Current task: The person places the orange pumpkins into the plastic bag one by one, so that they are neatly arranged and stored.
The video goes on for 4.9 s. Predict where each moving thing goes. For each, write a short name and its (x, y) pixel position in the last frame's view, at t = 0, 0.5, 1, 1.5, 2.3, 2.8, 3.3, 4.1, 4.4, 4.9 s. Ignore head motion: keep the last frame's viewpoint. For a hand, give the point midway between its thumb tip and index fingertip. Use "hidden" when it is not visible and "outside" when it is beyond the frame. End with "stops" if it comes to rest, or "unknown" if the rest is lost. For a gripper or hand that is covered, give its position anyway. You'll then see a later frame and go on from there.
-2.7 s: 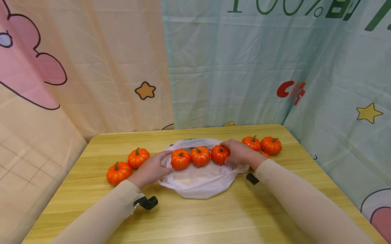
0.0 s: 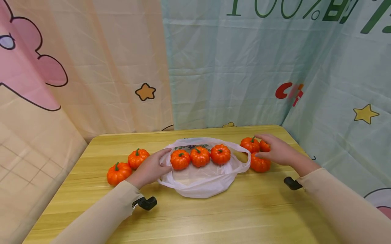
small orange pumpkin: (260, 163) (260, 163) (260, 163) (260, 161) (259, 161) (259, 161) (261, 153) (241, 140) (223, 145) (199, 157)
right hand: (254, 146) (258, 151) (258, 156) (259, 161) (258, 162) (258, 162) (260, 153) (240, 141) (223, 145) (197, 158)

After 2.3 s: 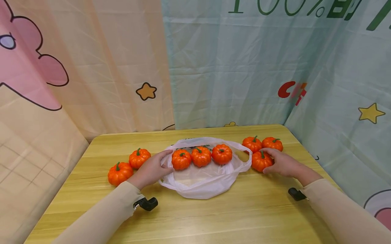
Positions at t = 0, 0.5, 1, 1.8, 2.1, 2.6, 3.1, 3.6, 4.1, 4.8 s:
small orange pumpkin: (261, 162) (262, 162) (264, 153) (243, 140) (225, 145) (201, 157) (190, 167) (187, 174) (185, 177) (185, 177)
right hand: (260, 162) (260, 162) (262, 153) (242, 140) (224, 145) (198, 158) (188, 167) (186, 173) (185, 176) (185, 176)

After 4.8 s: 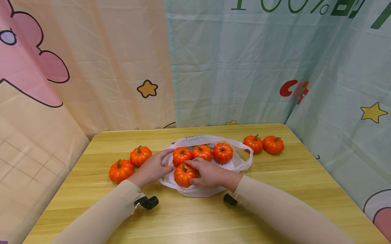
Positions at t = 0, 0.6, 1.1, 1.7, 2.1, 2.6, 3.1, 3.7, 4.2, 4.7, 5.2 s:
small orange pumpkin: (253, 144) (253, 144) (253, 144) (253, 144) (253, 144) (253, 144) (253, 144) (253, 144) (253, 144) (252, 144) (255, 134)
right hand: (185, 174) (187, 173) (195, 158) (231, 129) (248, 127) (253, 134) (252, 139) (251, 141) (252, 143) (251, 142) (254, 133)

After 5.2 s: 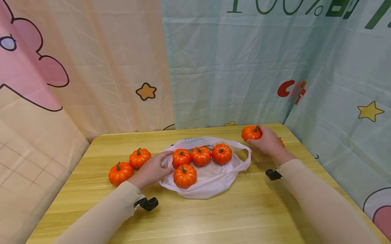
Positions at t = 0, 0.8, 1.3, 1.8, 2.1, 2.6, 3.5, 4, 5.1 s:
small orange pumpkin: (252, 134) (237, 131) (220, 144) (210, 157) (208, 163) (207, 169) (207, 173) stops
right hand: (252, 133) (237, 130) (218, 143) (208, 158) (206, 163) (205, 169) stops

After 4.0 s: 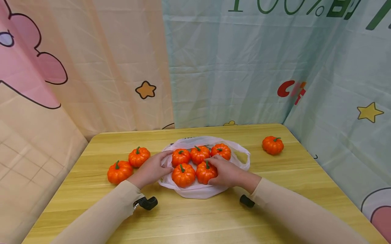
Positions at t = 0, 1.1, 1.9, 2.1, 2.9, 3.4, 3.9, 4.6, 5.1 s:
right hand: (205, 173) (205, 172) (217, 143) (229, 132) (266, 125) (275, 135) (274, 143) stops

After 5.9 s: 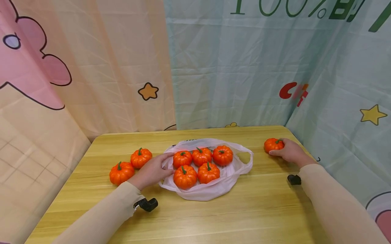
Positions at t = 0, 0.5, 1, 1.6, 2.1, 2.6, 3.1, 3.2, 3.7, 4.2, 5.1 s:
small orange pumpkin: (274, 146) (265, 133) (242, 134) (228, 154) (228, 163) (230, 167) stops
right hand: (275, 146) (265, 133) (242, 134) (227, 153) (226, 162) (229, 167) (228, 169) stops

